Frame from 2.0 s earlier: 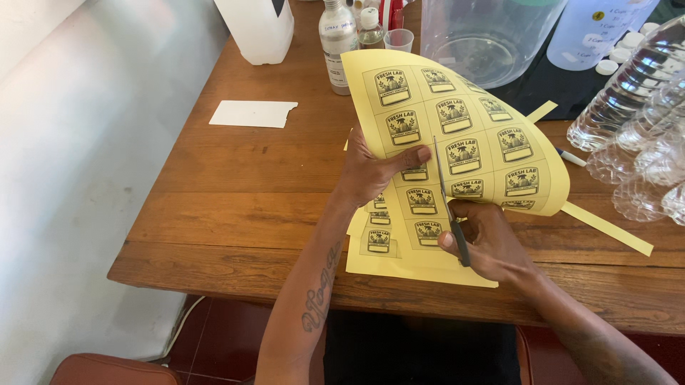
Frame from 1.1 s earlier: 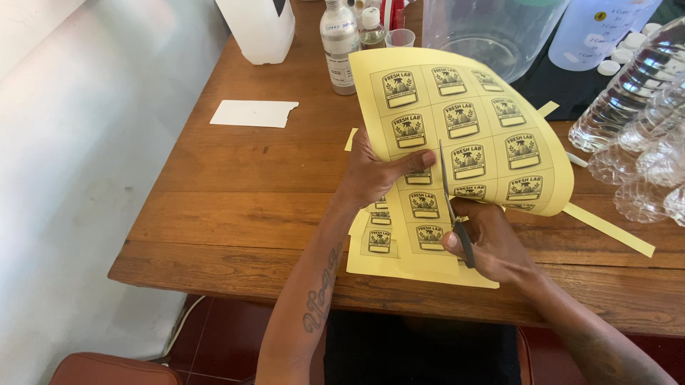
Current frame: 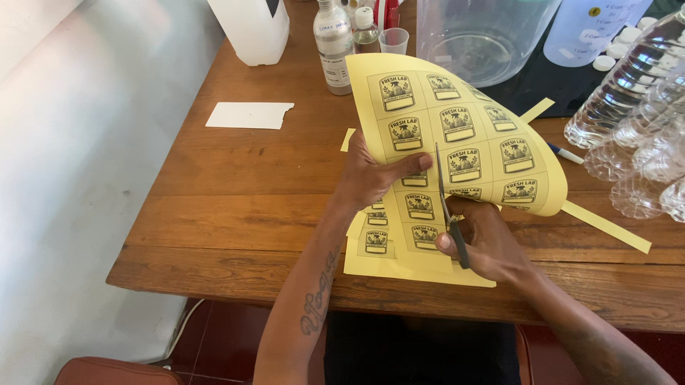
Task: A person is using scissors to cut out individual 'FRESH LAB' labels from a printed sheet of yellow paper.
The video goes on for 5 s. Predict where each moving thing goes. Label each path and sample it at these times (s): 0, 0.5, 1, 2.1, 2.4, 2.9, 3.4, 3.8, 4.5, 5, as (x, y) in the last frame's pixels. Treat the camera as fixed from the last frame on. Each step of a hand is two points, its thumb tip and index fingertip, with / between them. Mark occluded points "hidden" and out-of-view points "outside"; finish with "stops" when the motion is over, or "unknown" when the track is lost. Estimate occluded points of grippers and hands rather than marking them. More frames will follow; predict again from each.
yellow printed label sheet: (451, 153) (450, 147) (446, 134) (444, 140) (449, 146) (453, 143) (451, 148) (455, 148) stops
black-handled scissors: (449, 217) (446, 210) (442, 205) (444, 201) (448, 207) stops
left hand: (437, 168)/(419, 117) (437, 163)/(417, 114) (425, 141)/(421, 110) (440, 156)/(421, 112) (438, 161)/(419, 113) (438, 162)/(418, 113) (436, 163)/(418, 116) (442, 164)/(422, 112) stops
right hand: (426, 225)/(437, 230) (424, 223)/(435, 227) (432, 221)/(421, 225) (424, 217)/(428, 223) (425, 220)/(429, 227) (426, 220)/(433, 227) stops

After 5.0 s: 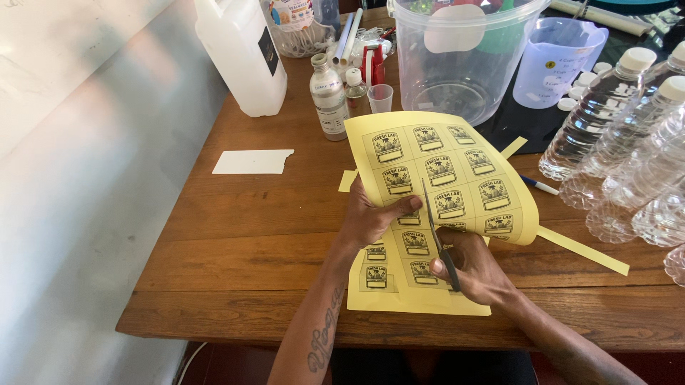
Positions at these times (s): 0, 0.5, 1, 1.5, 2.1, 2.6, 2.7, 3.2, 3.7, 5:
left hand: (430, 208)/(410, 164) (425, 209)/(406, 166) (428, 212)/(410, 171) (429, 211)/(412, 167) (424, 202)/(418, 173) (428, 206)/(422, 174) (428, 206)/(421, 172) (427, 205)/(421, 172) (426, 204)/(420, 175) (409, 185)/(404, 168)
right hand: (420, 261)/(426, 263) (419, 257)/(430, 264) (419, 259)/(425, 267) (425, 261)/(429, 263) (431, 262)/(420, 262) (432, 263)/(414, 253) (432, 263)/(417, 257) (431, 261)/(431, 267) (430, 260)/(420, 259) (431, 266)/(424, 266)

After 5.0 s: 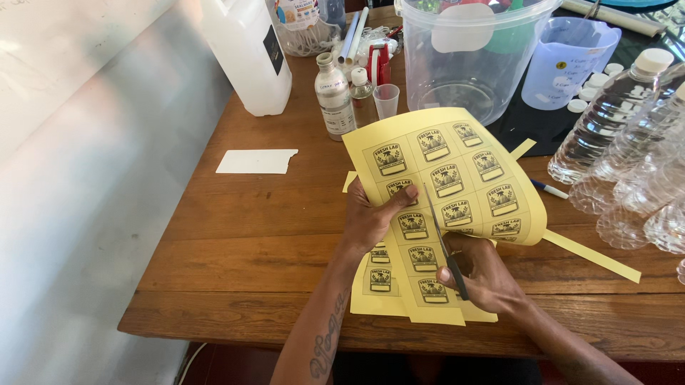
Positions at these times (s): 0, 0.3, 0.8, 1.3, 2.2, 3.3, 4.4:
left hand: (416, 189)/(410, 170) (427, 192)/(413, 167) (428, 192)/(413, 167) (433, 197)/(419, 170) (432, 193)/(417, 168) (434, 197)/(418, 170) (438, 202)/(424, 174)
right hand: (438, 271)/(429, 271) (428, 268)/(441, 272) (433, 269)/(447, 276) (433, 269)/(437, 268) (425, 268)/(437, 271) (432, 271)/(438, 271) (429, 269)/(429, 265)

